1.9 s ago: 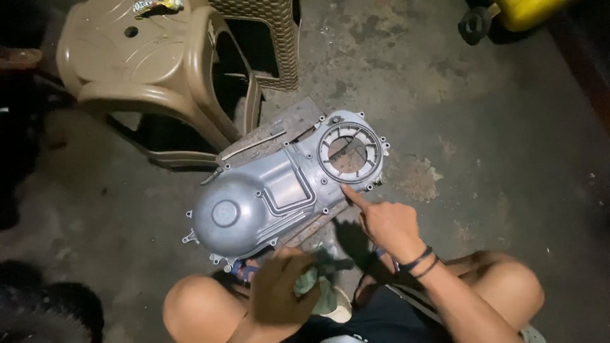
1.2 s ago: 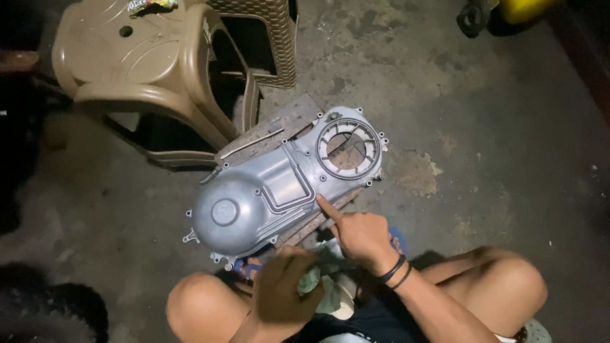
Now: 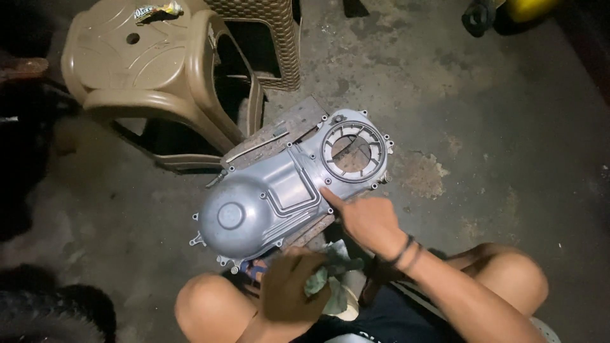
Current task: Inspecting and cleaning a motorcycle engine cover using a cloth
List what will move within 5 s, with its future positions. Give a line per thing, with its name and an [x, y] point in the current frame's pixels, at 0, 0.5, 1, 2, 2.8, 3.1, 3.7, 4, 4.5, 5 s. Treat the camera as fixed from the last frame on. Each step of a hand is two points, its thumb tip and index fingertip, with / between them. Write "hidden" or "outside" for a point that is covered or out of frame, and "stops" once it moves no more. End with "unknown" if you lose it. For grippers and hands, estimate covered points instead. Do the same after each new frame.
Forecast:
white cleaning cloth: [323, 279] [321, 282] [325, 279] [322, 281] [320, 280] [320, 280] [313, 284] [312, 285] [311, 281] [299, 280]
left hand: [326, 285]/[326, 260] [322, 287]/[323, 261] [326, 286]/[326, 261] [325, 289]/[325, 262] [323, 286]/[323, 259] [324, 291]/[324, 263] [318, 293]/[315, 263] [316, 291]/[313, 259] [316, 288]/[311, 259] [303, 283]/[301, 257]
right hand: [346, 210]/[327, 186] [344, 213]/[328, 190] [337, 211]/[326, 184] [351, 216]/[331, 185] [344, 206]/[329, 183] [346, 199]/[329, 173] [344, 205]/[331, 178] [344, 197]/[335, 173] [342, 193]/[327, 172] [353, 213]/[341, 186]

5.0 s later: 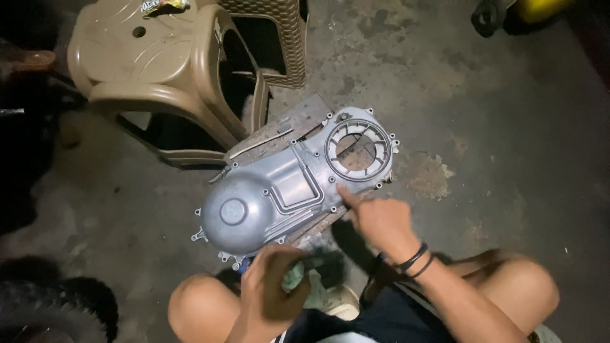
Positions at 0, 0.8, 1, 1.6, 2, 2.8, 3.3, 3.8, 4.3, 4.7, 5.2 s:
white cleaning cloth: [300, 277] [280, 261] [279, 261] [282, 262] [288, 268] [293, 270] [297, 273] [300, 272] [300, 266] [312, 268] [308, 270]
left hand: [304, 280]/[302, 254] [281, 268]/[281, 248] [281, 266]/[279, 249] [284, 269]/[283, 251] [292, 278]/[290, 255] [299, 278]/[297, 256] [300, 285]/[301, 258] [302, 286]/[303, 258] [302, 274]/[303, 252] [316, 273]/[312, 254] [307, 272]/[303, 253]
right hand: [355, 211]/[344, 183] [332, 236]/[327, 205] [333, 237]/[325, 207] [359, 209]/[349, 184] [353, 218]/[345, 186] [349, 214]/[341, 185] [358, 206]/[350, 176] [343, 223]/[330, 194] [354, 207]/[347, 174] [349, 202]/[340, 170] [353, 192]/[340, 166]

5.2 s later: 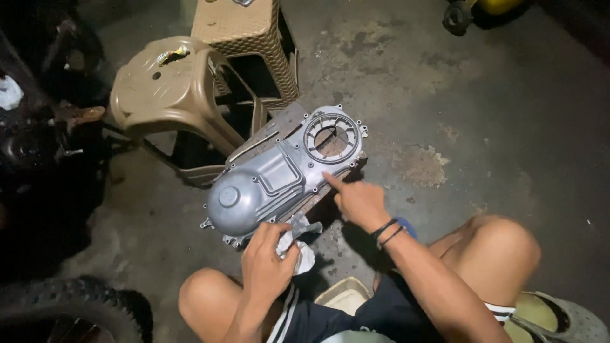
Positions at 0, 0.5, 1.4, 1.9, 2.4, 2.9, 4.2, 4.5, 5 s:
white cleaning cloth: [294, 245] [299, 246] [295, 232] [292, 227] [292, 226] [290, 225] [287, 230] [301, 240] [300, 232]
left hand: [293, 247]/[290, 231] [298, 244]/[296, 230] [293, 235]/[288, 220] [290, 231]/[286, 217] [290, 229]/[286, 215] [289, 228]/[285, 215] [285, 234]/[280, 219] [300, 244]/[298, 228] [300, 238]/[299, 222]
right hand: [341, 195]/[329, 174] [338, 186]/[324, 164] [333, 201]/[320, 178] [352, 201]/[340, 173] [341, 196]/[334, 175] [323, 202]/[312, 182] [320, 191]/[321, 189] [311, 171]/[318, 171] [304, 163]/[290, 156]

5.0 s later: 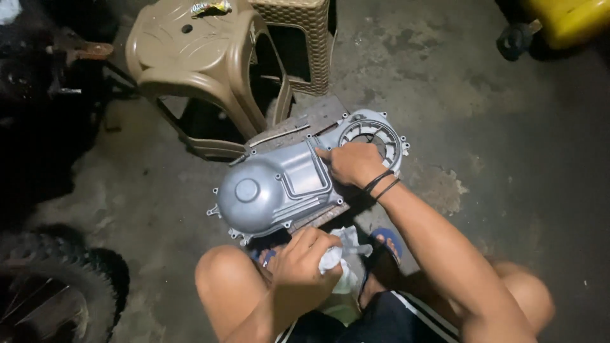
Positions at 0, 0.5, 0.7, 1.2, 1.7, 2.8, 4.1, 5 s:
white cleaning cloth: [338, 259] [317, 245] [308, 241] [311, 243] [317, 244] [310, 246] [315, 250] [316, 248]
left hand: [337, 266]/[338, 247] [318, 253]/[317, 228] [307, 250]/[305, 221] [313, 250]/[312, 224] [318, 251]/[318, 231] [311, 255]/[310, 232] [314, 260]/[316, 238] [317, 261]/[317, 235]
right hand: [337, 165]/[321, 154] [340, 159]/[319, 147] [351, 177]/[343, 170] [335, 165]/[368, 180] [344, 163]/[331, 149] [356, 179]/[345, 156] [378, 201]/[359, 171] [382, 193]/[357, 171]

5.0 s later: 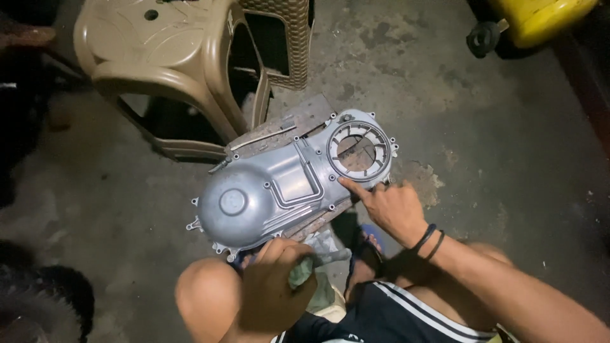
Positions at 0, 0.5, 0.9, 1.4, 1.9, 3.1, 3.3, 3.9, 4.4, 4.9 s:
right hand: [370, 195]/[343, 173] [386, 196]/[355, 174] [382, 201]/[356, 177] [367, 207]/[342, 177] [358, 204]/[339, 174] [348, 212]/[335, 183] [359, 206]/[343, 178] [347, 207]/[339, 176] [344, 214]/[332, 186] [340, 217]/[330, 189]

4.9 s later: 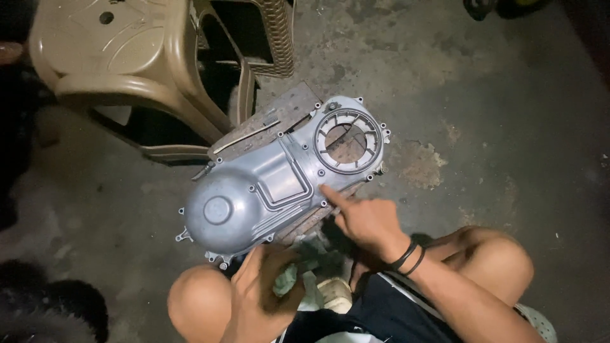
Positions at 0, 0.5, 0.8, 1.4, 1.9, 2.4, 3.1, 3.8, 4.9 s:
white cleaning cloth: [295, 278] [292, 274] [293, 269] [296, 267] [285, 246] [296, 247] [315, 225] [341, 237] [331, 197]
left hand: [299, 284]/[298, 253] [297, 283]/[297, 257] [297, 277]/[294, 254] [300, 277]/[298, 251] [286, 252]/[280, 232] [266, 239]/[284, 230] [289, 217]/[291, 201] [341, 266]/[340, 255] [268, 251]/[228, 213]
right hand: [339, 213]/[327, 185] [343, 217]/[326, 187] [340, 221]/[319, 194] [355, 213]/[341, 183] [351, 227]/[334, 197] [303, 273]/[300, 279] [360, 225]/[357, 237] [356, 239]/[346, 239] [338, 218]/[327, 193]

